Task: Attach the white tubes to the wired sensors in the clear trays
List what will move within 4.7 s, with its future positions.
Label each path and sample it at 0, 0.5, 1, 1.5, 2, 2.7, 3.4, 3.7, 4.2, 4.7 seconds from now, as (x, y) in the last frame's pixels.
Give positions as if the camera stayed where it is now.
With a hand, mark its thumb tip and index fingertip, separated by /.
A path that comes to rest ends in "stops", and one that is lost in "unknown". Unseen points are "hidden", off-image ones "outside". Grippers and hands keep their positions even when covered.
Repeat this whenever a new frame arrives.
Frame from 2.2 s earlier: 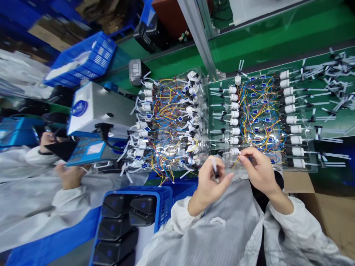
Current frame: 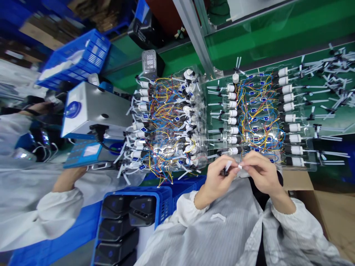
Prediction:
white and black wired sensor with tubes: (226, 170) (227, 173) (227, 174) (228, 174) (211, 175) (196, 212) (234, 178) (238, 182) (242, 180) (241, 180)
left hand: (239, 169)/(238, 169) (240, 171)/(239, 171) (241, 172)/(240, 172) (242, 173)/(242, 172) (219, 171)/(220, 170) (203, 220)/(209, 211) (235, 180)/(241, 171) (239, 174)/(244, 168) (246, 180)/(246, 178) (246, 181)/(245, 182)
right hand: (243, 167)/(238, 167) (245, 167)/(240, 167) (244, 168)/(241, 171) (245, 170)/(243, 170) (263, 149)/(261, 148) (244, 189)/(247, 158) (344, 202)/(352, 195) (289, 200)/(291, 185) (257, 178)/(255, 177) (250, 179)/(248, 180)

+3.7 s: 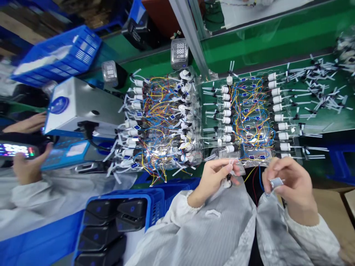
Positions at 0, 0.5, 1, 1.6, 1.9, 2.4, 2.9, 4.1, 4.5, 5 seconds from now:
white and black wired sensor with tubes: (232, 174) (236, 173) (234, 173) (235, 172) (234, 174) (234, 175) (236, 176) (237, 178) (236, 183) (259, 200)
left hand: (233, 167)/(237, 162) (239, 173)/(239, 172) (239, 173)/(238, 175) (241, 172)/(240, 173) (240, 175)/(240, 177) (237, 176)/(238, 175) (238, 177)/(240, 176) (239, 180)/(239, 181) (237, 186)/(238, 188) (226, 162)/(234, 152)
right hand: (277, 187)/(279, 173) (249, 171)/(247, 169) (243, 172)/(241, 173) (244, 171)/(240, 172) (243, 174)/(240, 175) (241, 175)/(238, 177) (244, 176)/(241, 177) (243, 180)/(243, 181) (238, 186)/(237, 187) (278, 215)/(274, 217)

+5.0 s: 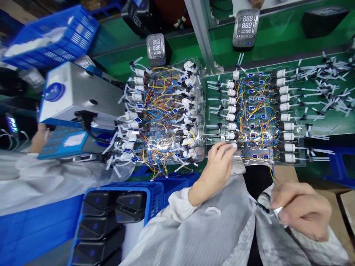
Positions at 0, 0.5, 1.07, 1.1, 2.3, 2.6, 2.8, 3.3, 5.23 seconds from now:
white and black wired sensor with tubes: (264, 201) (250, 181) (236, 160) (236, 160) (244, 159) (242, 157) (237, 158) stops
white and black wired sensor with tubes: (234, 147) (234, 153) (215, 150) (216, 150) (232, 152) (230, 148) (230, 146) (227, 149) (144, 191)
left hand: (229, 161)/(238, 151) (226, 149)/(231, 145) (241, 168)/(228, 156) (241, 166)/(229, 156) (234, 157)/(227, 150) (232, 152)/(229, 141) (231, 151)/(232, 141) (230, 156)/(228, 146) (109, 190)/(98, 195)

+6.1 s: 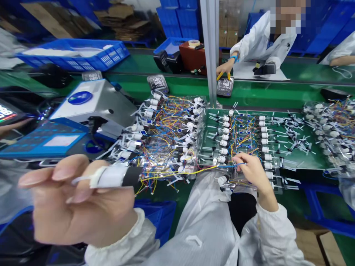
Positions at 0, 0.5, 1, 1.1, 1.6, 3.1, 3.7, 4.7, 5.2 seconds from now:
white and black wired sensor with tubes: (118, 176) (196, 189) (230, 194) (232, 192) (232, 188) (232, 191) (232, 194) (220, 180) (221, 181)
right hand: (234, 158)/(233, 163) (323, 173)/(320, 167) (264, 198)/(265, 188) (252, 198)/(251, 191) (241, 188)/(239, 185) (240, 190)/(238, 190) (240, 194)/(238, 193) (220, 164)/(220, 164) (234, 175)/(231, 173)

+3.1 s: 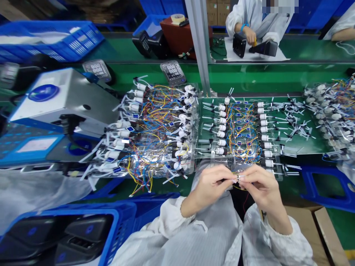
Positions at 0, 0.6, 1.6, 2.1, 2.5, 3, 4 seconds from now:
white and black wired sensor with tubes: (233, 183) (232, 187) (216, 172) (219, 171) (221, 171) (218, 168) hidden
white and black wired sensor with tubes: (221, 151) (221, 151) (221, 151) (221, 151) (221, 151) (221, 151) (216, 145)
left hand: (237, 180)/(238, 180) (236, 183)/(238, 184) (217, 180)/(209, 158) (214, 189)/(211, 177) (221, 182)/(222, 192) (213, 182)/(214, 189) (222, 176)/(220, 164)
right hand: (241, 181)/(239, 182) (241, 186)/(239, 186) (219, 156)/(219, 156) (234, 166)/(231, 164) (223, 191)/(223, 188) (230, 176)/(224, 174) (214, 148)/(213, 150)

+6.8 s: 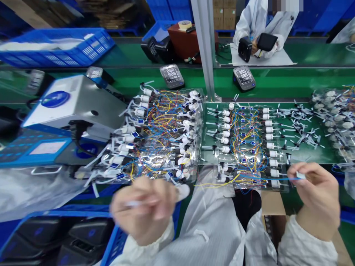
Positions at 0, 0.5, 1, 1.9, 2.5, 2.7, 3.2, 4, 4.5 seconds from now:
white and black wired sensor with tubes: (181, 192) (228, 192) (227, 192) (228, 195) (227, 197) (227, 197) (227, 197) (226, 169) (226, 161)
left hand: (138, 214)/(138, 210) (235, 191)/(236, 191) (235, 190)/(235, 190) (232, 194)/(237, 193) (234, 198)/(234, 195) (235, 197)/(236, 196) (232, 198)/(235, 198) (222, 167)/(220, 168) (217, 154)/(216, 155)
right hand: (294, 176)/(299, 172) (244, 198)/(242, 194) (240, 190)/(240, 188) (241, 197)/(241, 195) (240, 200)/(239, 199) (240, 199)/(238, 200) (240, 200)/(239, 199) (262, 173)/(262, 176) (233, 151)/(234, 155)

